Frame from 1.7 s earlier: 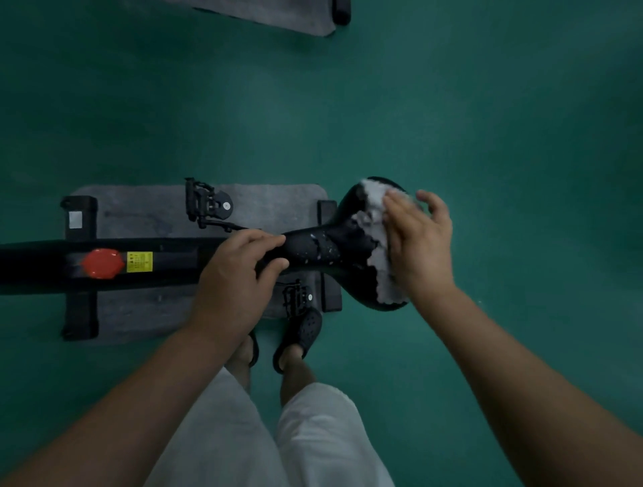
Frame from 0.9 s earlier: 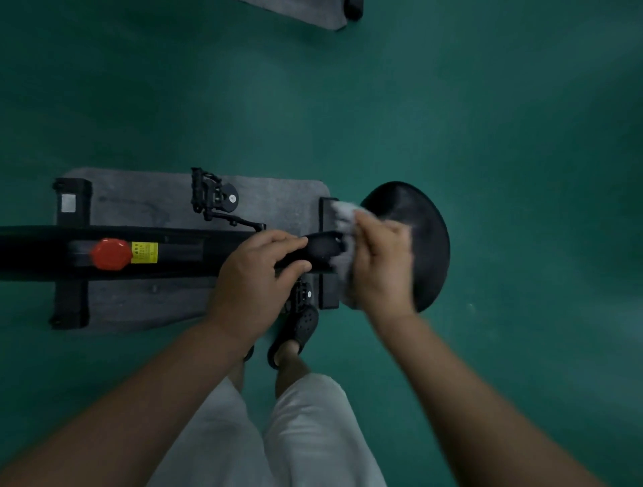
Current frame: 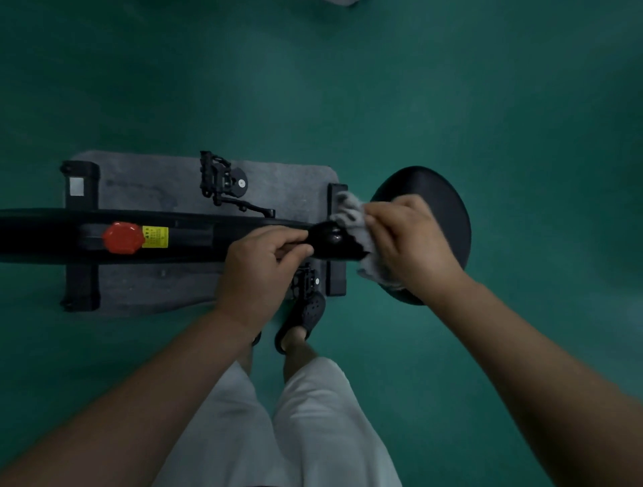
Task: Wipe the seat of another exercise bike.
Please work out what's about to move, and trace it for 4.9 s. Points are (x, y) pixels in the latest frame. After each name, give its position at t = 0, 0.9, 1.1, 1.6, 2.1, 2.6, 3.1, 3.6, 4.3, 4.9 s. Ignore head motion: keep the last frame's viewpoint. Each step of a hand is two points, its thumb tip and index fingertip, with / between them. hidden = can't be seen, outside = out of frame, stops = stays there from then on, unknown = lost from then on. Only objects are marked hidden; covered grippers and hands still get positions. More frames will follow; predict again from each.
small gray cleaning cloth: (362, 236) (372, 240) (353, 229) (346, 214) (391, 235) (422, 261) (404, 238) (413, 220) (380, 251) (414, 278)
left hand: (305, 246)/(304, 231) (303, 244)/(310, 227) (305, 244)/(311, 228) (305, 242)/(310, 224) (305, 244)/(312, 227) (302, 247)/(313, 228) (345, 285)/(329, 266) (444, 307)/(421, 295) (443, 304)/(415, 294) (448, 287)/(423, 307)
right hand: (369, 215)/(360, 212) (361, 276)/(395, 230) (355, 250)/(369, 215) (333, 231)/(354, 208) (388, 263)/(396, 236) (436, 221)/(438, 216) (402, 261)/(401, 219) (423, 223)/(411, 198) (389, 242)/(367, 240) (407, 287)/(400, 281)

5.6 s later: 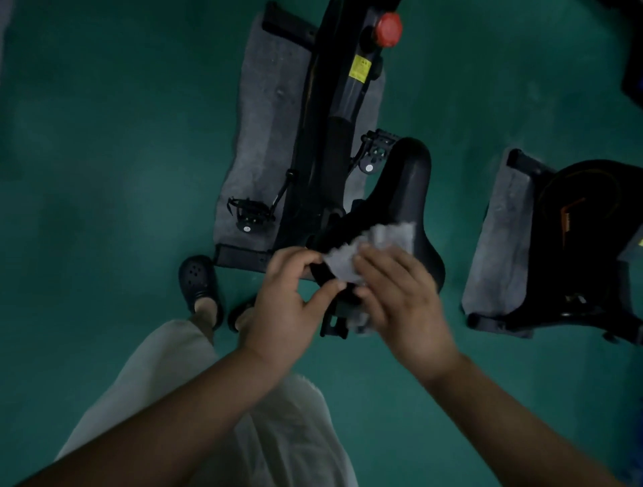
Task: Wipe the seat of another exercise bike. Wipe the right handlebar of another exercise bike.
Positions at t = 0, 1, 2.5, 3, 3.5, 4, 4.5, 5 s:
small gray cleaning cloth: (364, 253) (399, 262) (412, 250) (434, 279) (594, 186) outside outside outside
left hand: (341, 281)/(325, 260) (332, 282)/(335, 257) (395, 269)/(381, 234) (397, 273)/(386, 244) (525, 183)/(506, 161) outside outside outside
right hand: (362, 281)/(359, 256) (404, 262)/(408, 250) (428, 248)/(427, 222) (439, 294)/(439, 270) (592, 190)/(587, 160) outside outside outside

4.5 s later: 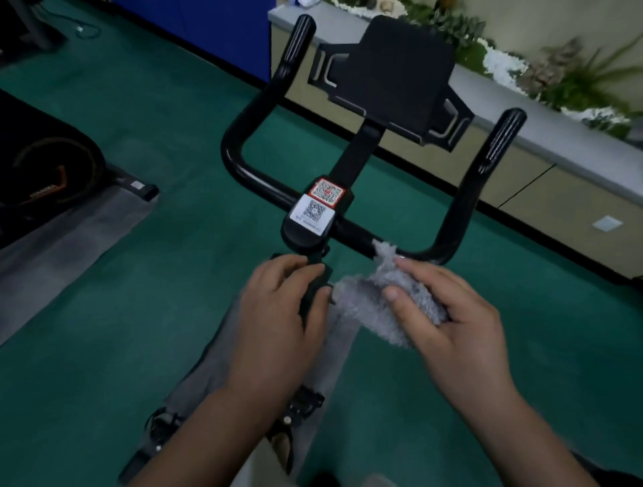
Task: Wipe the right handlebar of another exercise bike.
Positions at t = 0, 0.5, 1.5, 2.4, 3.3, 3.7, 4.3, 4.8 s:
small gray cleaning cloth: (384, 299) (348, 241) (343, 245) (371, 258) (383, 262) (382, 262) (380, 253) (430, 261)
left hand: (320, 288)/(317, 267) (314, 249)/(311, 235) (310, 239)/(312, 236) (313, 237)/(313, 243) (309, 244)/(313, 243) (308, 239)/(309, 244) (312, 241)/(315, 240) (374, 264)/(381, 253)
right hand: (387, 294)/(396, 258) (344, 241)/(347, 231) (337, 239)/(338, 234) (370, 254)/(371, 244) (379, 255)/(382, 251) (379, 259)/(381, 251) (380, 259)/(381, 250) (424, 269)/(424, 254)

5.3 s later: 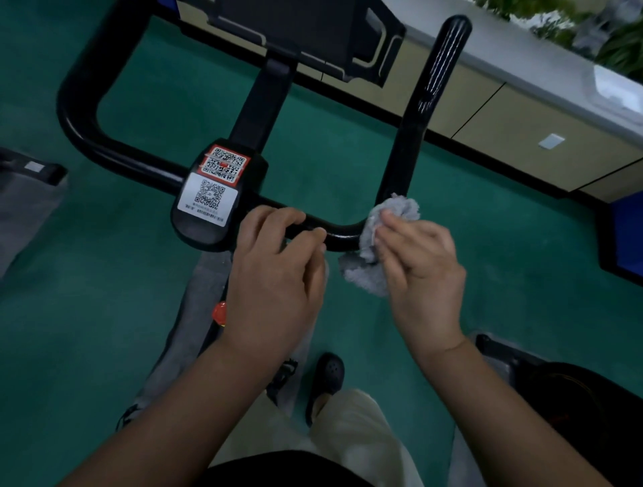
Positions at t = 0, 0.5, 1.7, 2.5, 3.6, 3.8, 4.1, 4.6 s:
small gray cleaning cloth: (374, 245) (397, 185) (383, 224) (398, 205) (415, 130) (403, 169) (429, 100) (401, 185)
left hand: (309, 244)/(310, 234) (312, 244)/(312, 237) (324, 245)/(325, 236) (358, 235)/(353, 231) (402, 198)/(398, 187) (408, 205)/(400, 206) (397, 214)/(389, 213) (382, 227)/(366, 218)
right hand: (373, 243)/(373, 224) (387, 193)/(379, 178) (384, 231)/(372, 217) (404, 189)/(404, 187) (418, 129)/(414, 120) (410, 169)/(400, 163) (426, 105)/(419, 98) (399, 181)/(385, 182)

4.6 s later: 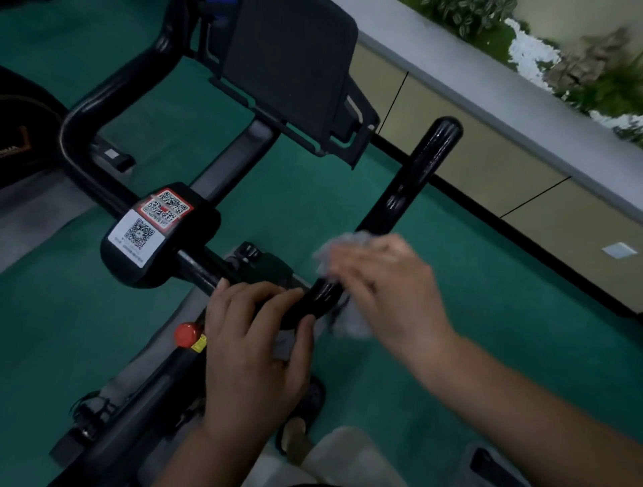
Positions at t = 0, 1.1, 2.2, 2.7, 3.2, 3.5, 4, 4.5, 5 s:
small gray cleaning cloth: (342, 273) (368, 231) (412, 187) (422, 192) (426, 178) (425, 179) (403, 212) (370, 259) (342, 299)
left hand: (303, 313)/(294, 297) (340, 285)/(336, 267) (374, 237)/(378, 221) (376, 239)/(377, 224) (376, 238)/(379, 223) (377, 239)/(379, 224) (358, 250)/(369, 239) (331, 271)/(346, 264) (307, 308)/(312, 301)
right hand: (337, 269)/(328, 265) (369, 236)/(363, 223) (423, 187)/(418, 180) (441, 160)/(442, 160) (437, 154)/(442, 157) (443, 147)/(444, 154) (416, 181)/(419, 191) (373, 234)/(378, 246) (348, 269)/(349, 276)

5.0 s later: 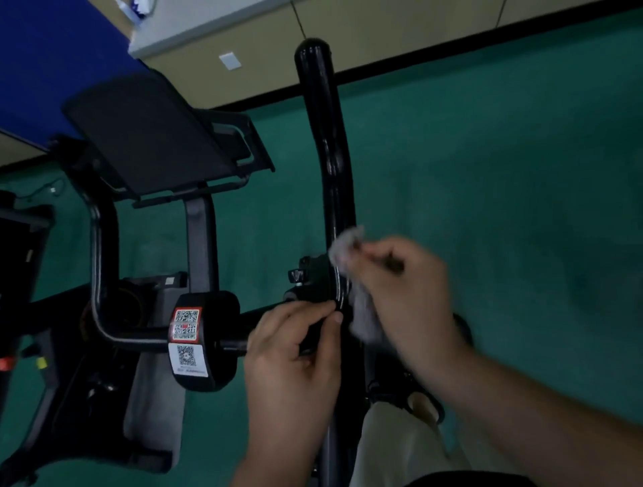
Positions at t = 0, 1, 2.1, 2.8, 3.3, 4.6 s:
small gray cleaning cloth: (358, 281) (329, 312) (355, 204) (337, 129) (332, 99) (360, 246)
left hand: (334, 315)/(335, 304) (294, 351)/(300, 337) (351, 247)/(350, 235) (348, 219)/(340, 207) (346, 219)/(338, 205) (327, 340)/(322, 328)
right hand: (342, 254)/(347, 259) (323, 324)/(321, 306) (337, 203)/(327, 200) (335, 138)/(311, 131) (309, 49)/(306, 24) (355, 210)/(354, 200)

